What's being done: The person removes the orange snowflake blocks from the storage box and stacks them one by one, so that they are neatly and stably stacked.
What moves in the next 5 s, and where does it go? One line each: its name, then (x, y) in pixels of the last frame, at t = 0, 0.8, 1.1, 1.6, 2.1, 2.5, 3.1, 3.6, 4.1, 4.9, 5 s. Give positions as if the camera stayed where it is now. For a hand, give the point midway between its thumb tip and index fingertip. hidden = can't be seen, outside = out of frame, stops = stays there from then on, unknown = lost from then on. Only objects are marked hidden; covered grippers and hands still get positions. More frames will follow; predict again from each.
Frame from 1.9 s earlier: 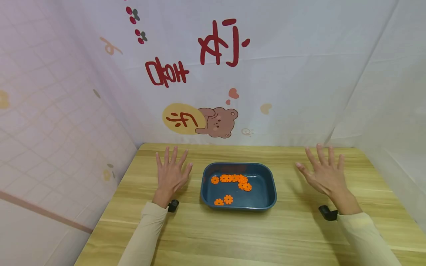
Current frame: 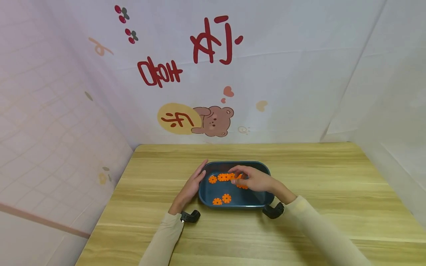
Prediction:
orange snowflake block: (226, 198) (226, 198) (226, 198) (226, 198) (227, 199) (227, 200) (228, 197) (229, 189) (243, 178) (273, 166) (276, 165)
right hand: (230, 179) (226, 193) (226, 196) (226, 201) (227, 202) (228, 202) (232, 198) (233, 190) (244, 179) (276, 166) (280, 165)

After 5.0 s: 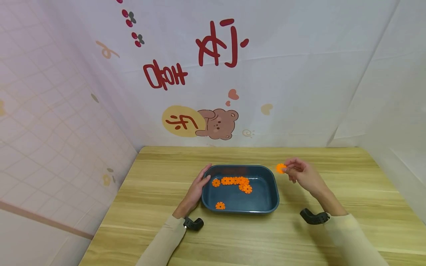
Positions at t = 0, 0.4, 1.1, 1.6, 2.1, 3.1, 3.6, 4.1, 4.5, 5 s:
orange snowflake block: (281, 168) (291, 172) (298, 180) stops
right hand: (285, 169) (296, 171) (304, 179) (304, 181) (305, 180) (301, 176) (274, 173) (245, 182) (230, 188) (219, 195)

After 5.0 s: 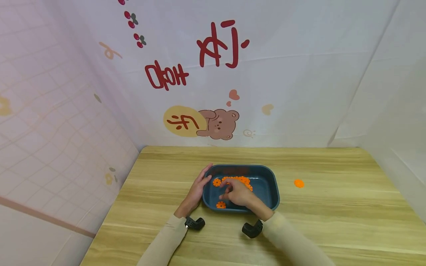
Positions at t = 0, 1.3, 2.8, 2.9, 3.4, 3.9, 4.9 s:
orange snowflake block: (221, 205) (220, 204) (220, 199) (219, 196) (228, 188) (242, 179) (271, 175)
right hand: (219, 195) (220, 203) (220, 198) (220, 197) (227, 188) (241, 180) (271, 179)

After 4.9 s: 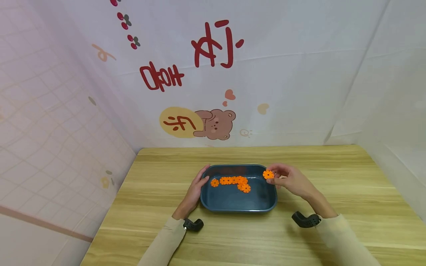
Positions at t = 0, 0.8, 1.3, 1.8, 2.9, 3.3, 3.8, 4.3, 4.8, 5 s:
orange snowflake block: (268, 174) (294, 174) (300, 176) (298, 178) (297, 180) stops
right hand: (268, 178) (294, 177) (301, 177) (299, 180) (297, 182) (298, 183) (298, 182) (298, 182) (294, 175) (286, 172)

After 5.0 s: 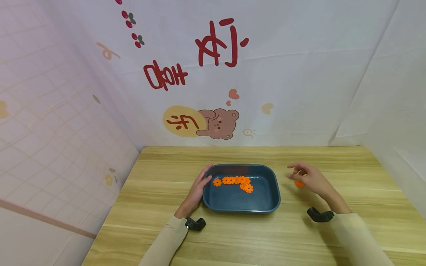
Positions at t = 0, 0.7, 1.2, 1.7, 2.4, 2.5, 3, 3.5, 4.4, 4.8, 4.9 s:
orange snowflake block: (249, 188) (249, 188) (249, 188) (249, 188) (246, 189) (246, 189) (246, 189) (247, 190) (249, 181) (255, 175) (256, 174)
right hand: (289, 172) (256, 167) (243, 184) (247, 190) (246, 191) (245, 192) (245, 192) (246, 191) (250, 179) (254, 174) (256, 174)

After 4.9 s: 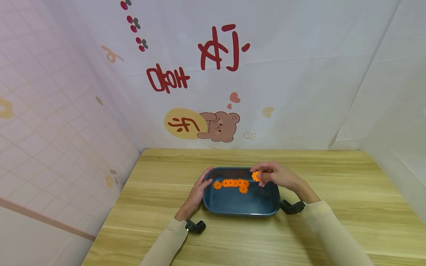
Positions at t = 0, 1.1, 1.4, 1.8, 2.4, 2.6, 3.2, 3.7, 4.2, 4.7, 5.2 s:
orange snowflake block: (256, 176) (274, 176) (282, 175) (292, 177) (300, 179) (302, 181) (303, 184) stops
right hand: (256, 176) (273, 179) (282, 179) (292, 181) (301, 182) (303, 183) (304, 185) (302, 186) stops

